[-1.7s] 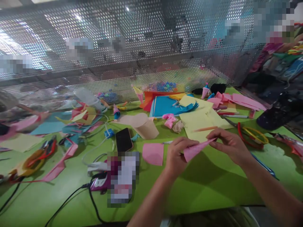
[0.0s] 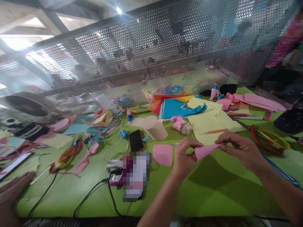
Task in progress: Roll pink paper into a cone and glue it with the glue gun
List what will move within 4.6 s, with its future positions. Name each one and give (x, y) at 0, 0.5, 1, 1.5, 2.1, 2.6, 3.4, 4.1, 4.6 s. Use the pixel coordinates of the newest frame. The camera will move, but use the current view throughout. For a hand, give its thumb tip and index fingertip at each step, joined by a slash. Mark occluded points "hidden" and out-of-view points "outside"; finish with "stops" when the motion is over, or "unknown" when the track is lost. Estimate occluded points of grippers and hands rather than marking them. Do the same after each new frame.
pink paper cone: (205, 151) (204, 152) (204, 153) (202, 151) (202, 145) (197, 140) (209, 143) (207, 139) (207, 140)
left hand: (204, 148)/(203, 148) (206, 149)/(205, 148) (206, 151)/(206, 149) (204, 150)/(203, 146) (196, 144)/(197, 138) (209, 151)/(208, 137) (212, 152)/(208, 148) (207, 145)/(207, 145) (206, 144)/(208, 145)
right hand: (218, 146)/(216, 144) (216, 147)/(214, 143) (216, 148)/(213, 146) (216, 145)/(216, 142) (217, 140)/(218, 142) (212, 143)/(211, 145) (215, 145)/(214, 139) (222, 141)/(218, 135) (216, 145)/(209, 141)

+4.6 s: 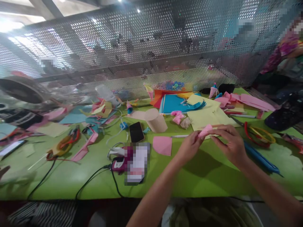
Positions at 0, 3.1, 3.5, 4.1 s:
pink glue gun: (295, 141) (261, 143) (255, 143) (248, 144)
right hand: (213, 136)/(207, 132) (255, 150)/(246, 147) unknown

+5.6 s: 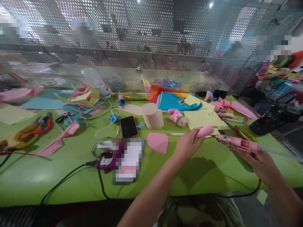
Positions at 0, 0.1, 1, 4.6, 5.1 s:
pink glue gun: (240, 145) (241, 145) hidden (273, 136) (273, 136)

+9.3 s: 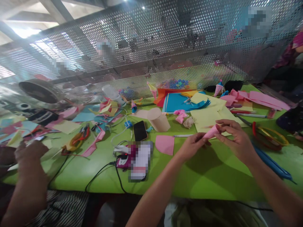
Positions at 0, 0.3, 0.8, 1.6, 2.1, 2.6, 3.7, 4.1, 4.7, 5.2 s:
pink paper cone: (211, 132) (211, 131) (211, 131) (212, 131) (211, 131) (212, 132) (206, 138) (210, 141) (204, 126) (198, 123)
left hand: (210, 138)/(211, 138) (209, 137)/(210, 137) (207, 137)/(210, 135) (210, 139)/(211, 134) (209, 137)/(210, 135) (210, 140)/(210, 136) (209, 143)/(206, 137) (204, 144)/(208, 138) (203, 138)/(203, 133) (202, 134)/(197, 123)
right hand: (216, 133)/(217, 134) (216, 133)/(217, 135) (216, 133)/(216, 134) (216, 134)/(216, 134) (215, 134)/(214, 132) (214, 134)/(214, 133) (221, 135)/(220, 131) (215, 138)/(215, 134) (225, 129)/(223, 130) (224, 127)/(224, 136)

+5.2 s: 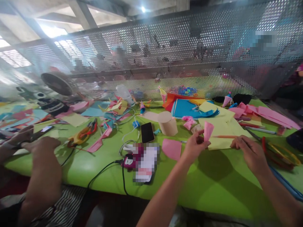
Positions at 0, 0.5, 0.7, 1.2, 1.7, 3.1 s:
pink paper cone: (208, 131) (210, 131) (192, 125) (184, 124) (190, 126) (201, 134)
crumpled pale yellow paper ball: (197, 129) (197, 129) (198, 128) (199, 127) (200, 130) (209, 130)
left hand: (212, 143)/(206, 131) (210, 143)/(208, 137) (197, 137)/(194, 132) (192, 130)/(189, 126) (200, 131)/(198, 128) (201, 138)/(201, 138)
right hand: (235, 139)/(235, 147) (229, 138)/(228, 136) (213, 137)/(210, 136) (200, 129)/(200, 129) (203, 130)/(201, 125) (208, 135)/(206, 133)

